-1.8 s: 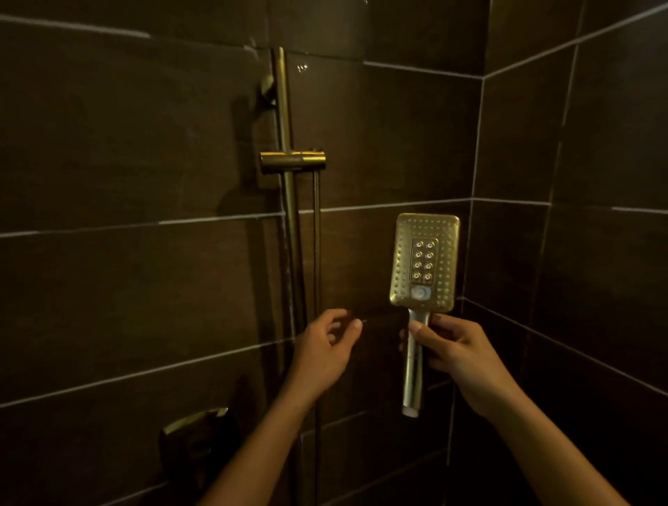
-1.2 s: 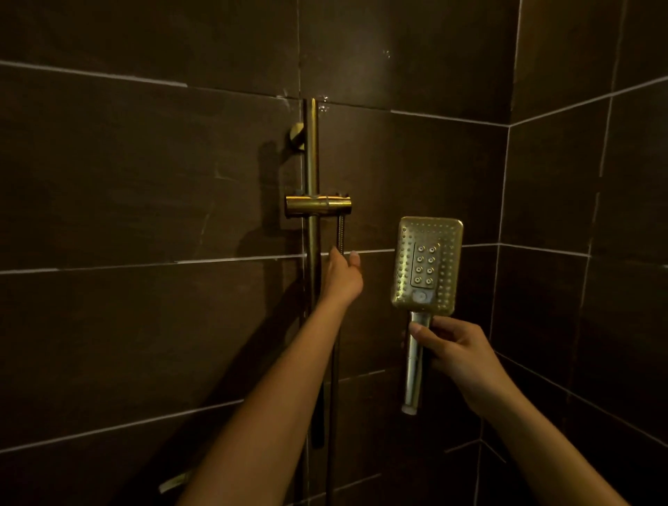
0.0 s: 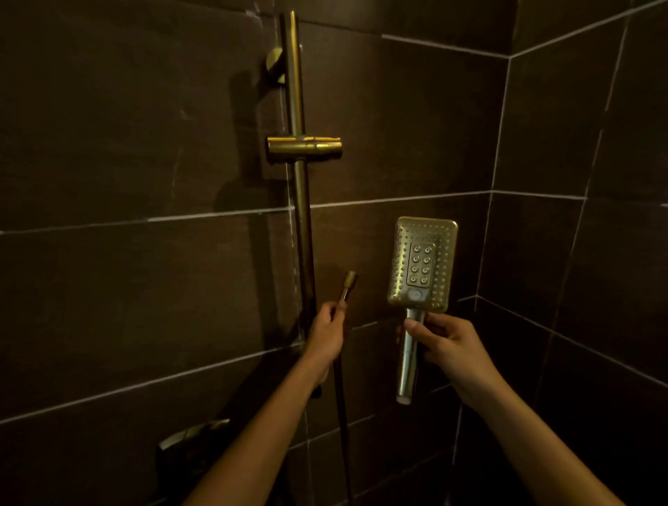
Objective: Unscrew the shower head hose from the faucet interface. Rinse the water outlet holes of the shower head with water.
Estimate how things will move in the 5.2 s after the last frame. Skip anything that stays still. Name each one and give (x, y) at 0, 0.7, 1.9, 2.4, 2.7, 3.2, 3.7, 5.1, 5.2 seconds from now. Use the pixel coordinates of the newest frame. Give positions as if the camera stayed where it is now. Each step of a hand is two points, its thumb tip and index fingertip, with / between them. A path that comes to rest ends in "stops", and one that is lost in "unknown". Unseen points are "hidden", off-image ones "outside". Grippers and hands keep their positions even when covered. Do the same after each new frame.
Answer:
rectangular metal shower head: (419, 284) (339, 393) (307, 441) (314, 448) (324, 457) (412, 499) outside (476, 489) (478, 487)
flexible metal shower hose: (339, 396) outside outside outside outside outside outside outside outside
metal faucet lever: (200, 467) (200, 467) (203, 476) (202, 473) (199, 481) (203, 489) stops
left hand: (341, 303)/(350, 309) (240, 459)/(248, 464) (220, 488)/(218, 498) (221, 488)/(219, 501) (225, 502)/outside outside outside (460, 475)/(443, 476) (467, 476)/(450, 479)
right hand: (408, 321)/(400, 324) (333, 434)/(327, 435) (303, 484)/(295, 483) (311, 492)/(302, 492) (323, 499)/(313, 502) outside outside outside outside

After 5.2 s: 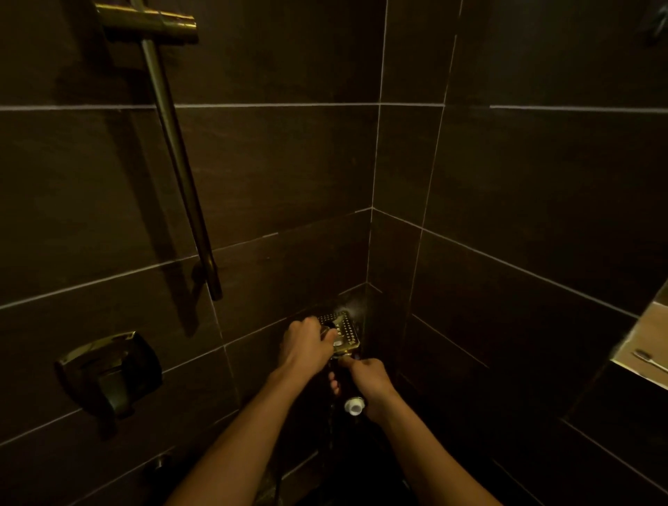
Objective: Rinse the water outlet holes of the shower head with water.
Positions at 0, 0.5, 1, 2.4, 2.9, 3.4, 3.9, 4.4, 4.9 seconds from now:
rectangular metal shower head: (344, 338) (342, 338) (341, 329) (347, 327) (343, 323) (340, 318) (341, 316) (345, 315) (336, 314)
flexible metal shower hose: (280, 464) (288, 466) (268, 471) (291, 457) (289, 451) (289, 452) (295, 446) (284, 433) (281, 431)
left hand: (335, 330)/(324, 335) (328, 333)/(315, 338) (322, 347)/(310, 351) (334, 324)/(324, 327) (337, 314)/(325, 319) (344, 327)/(334, 331) (345, 325)/(335, 329) (323, 318)/(311, 320) (322, 325)/(310, 329)
right hand: (340, 363)/(331, 369) (342, 360)/(332, 369) (339, 353)/(332, 358) (346, 349)/(339, 356) (339, 343)/(333, 351) (337, 341)/(333, 350) (341, 341)/(337, 349) (347, 335)/(340, 340) (340, 333)/(331, 339)

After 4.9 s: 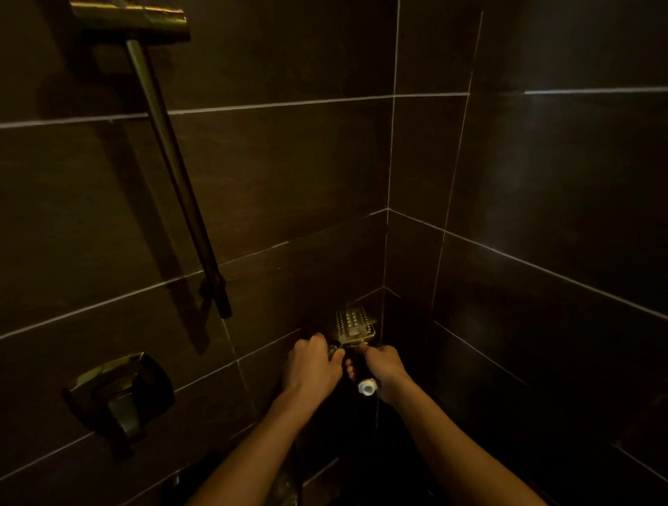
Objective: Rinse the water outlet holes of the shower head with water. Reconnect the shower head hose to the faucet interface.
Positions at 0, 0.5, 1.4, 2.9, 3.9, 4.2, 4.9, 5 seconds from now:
rectangular metal shower head: (354, 331) (347, 331) (309, 324) (344, 247) (380, 216) (377, 217) (399, 213) (399, 215)
flexible metal shower hose: (299, 469) (299, 471) (217, 477) (201, 469) (344, 466) (361, 474) (367, 478) (367, 480)
left hand: (340, 347)/(327, 350) (337, 334)/(327, 337) (217, 373)/(210, 385) (225, 404)/(225, 421) (379, 366)/(382, 359) (393, 355)/(391, 338) (390, 362)/(395, 353) (393, 364)/(396, 359)
right hand: (359, 352)/(350, 359) (346, 353)/(340, 364) (312, 345)/(304, 354) (337, 278)/(330, 269) (377, 257)/(370, 246) (376, 259)/(366, 245) (384, 257)/(373, 246) (385, 259)/(372, 248)

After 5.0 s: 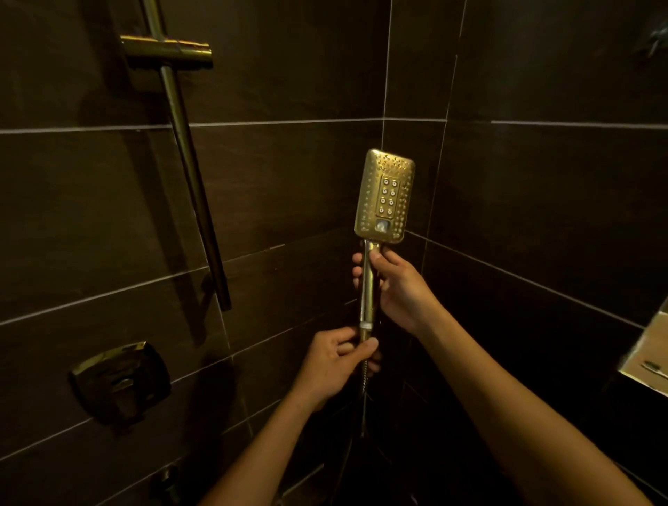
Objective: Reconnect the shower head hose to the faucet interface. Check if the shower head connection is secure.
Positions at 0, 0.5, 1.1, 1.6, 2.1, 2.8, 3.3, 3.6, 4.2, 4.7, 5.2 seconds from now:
rectangular metal shower head: (382, 217) (382, 217) (375, 227) (384, 226) (374, 230) (383, 228) (384, 229) (380, 235) (355, 245) (364, 248) (369, 251)
flexible metal shower hose: (350, 438) (348, 426) (346, 433) (358, 444) (349, 443) (349, 448) (340, 448) (347, 455) (347, 460) (348, 474) (346, 480)
left hand: (375, 343)/(377, 339) (375, 346)/(371, 334) (370, 355)/(369, 346) (365, 360)/(376, 358) (374, 363)/(373, 356) (364, 365)/(371, 372) (361, 363)/(367, 363) (365, 370)/(371, 367) (373, 377)/(373, 368) (370, 379)/(366, 369) (370, 385)/(370, 379)
right hand: (370, 254)/(359, 245) (369, 256)/(361, 246) (367, 265)/(357, 256) (368, 265)/(354, 253) (366, 270)/(356, 259) (370, 267)/(360, 253) (372, 268)/(363, 255) (370, 275)/(361, 262) (366, 287)/(352, 285) (341, 319)/(358, 280) (355, 304)/(343, 295)

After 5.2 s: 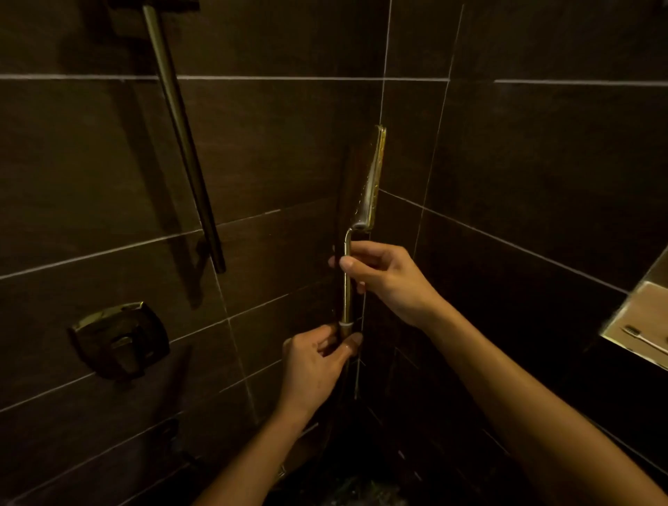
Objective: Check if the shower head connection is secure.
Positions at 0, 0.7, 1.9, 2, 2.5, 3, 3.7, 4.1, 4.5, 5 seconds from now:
rectangular metal shower head: (360, 209) (336, 206) (350, 209) (356, 212) (364, 212) (371, 212) (335, 209) (330, 212) (338, 211) (341, 209)
flexible metal shower hose: (332, 423) (326, 429) (326, 436) (323, 435) (325, 429) (329, 432) (332, 424) (331, 427) (326, 427) (319, 433)
left hand: (358, 339)/(358, 333) (349, 339)/(346, 329) (348, 348)/(345, 336) (349, 345)/(346, 332) (347, 348)/(345, 339) (352, 348)/(349, 341) (351, 345)/(349, 331) (352, 347)/(347, 337) (346, 347)/(343, 337) (340, 344)/(335, 332)
right hand: (345, 260)/(334, 252) (332, 280)/(339, 243) (335, 285)/(329, 265) (331, 279)/(331, 269) (333, 280)/(331, 258) (335, 286)/(336, 264) (341, 284)/(326, 257) (341, 288)/(335, 267) (334, 286)/(331, 276) (326, 280)/(319, 263)

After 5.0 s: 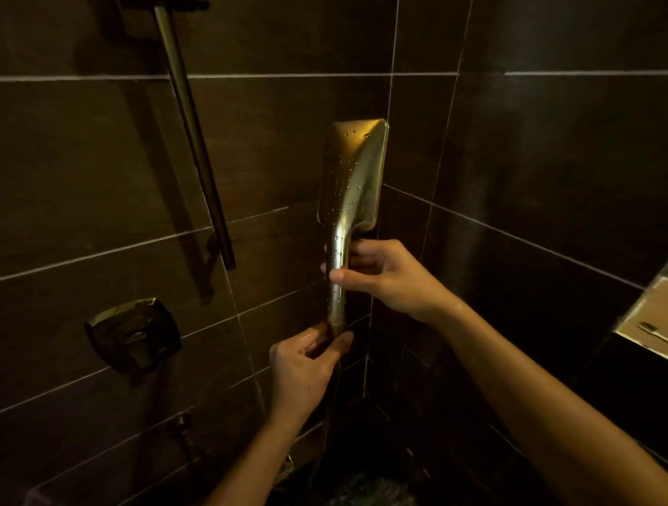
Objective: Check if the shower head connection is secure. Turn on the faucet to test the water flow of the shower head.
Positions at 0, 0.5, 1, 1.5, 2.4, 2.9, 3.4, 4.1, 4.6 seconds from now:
rectangular metal shower head: (350, 204) (365, 214) (349, 212) (328, 219) (352, 222) (348, 224) (332, 232) (295, 281) (320, 304)
flexible metal shower hose: (329, 426) (324, 436) (326, 444) (334, 453) (347, 447) (339, 441) (342, 449) (269, 429) (283, 450)
left hand: (349, 339)/(344, 326) (348, 346)/(345, 336) (352, 353)/(349, 340) (357, 361)/(353, 344) (355, 366)/(363, 363) (364, 371)/(366, 377) (387, 374)/(354, 392) (223, 351)/(221, 346) (152, 364)/(133, 355)
right hand: (335, 275)/(328, 258) (332, 283)/(325, 256) (342, 293)/(326, 264) (349, 298)/(332, 268) (348, 292)/(326, 273) (320, 284)/(319, 288) (304, 275)/(327, 297) (287, 303)/(291, 307) (311, 325)/(322, 330)

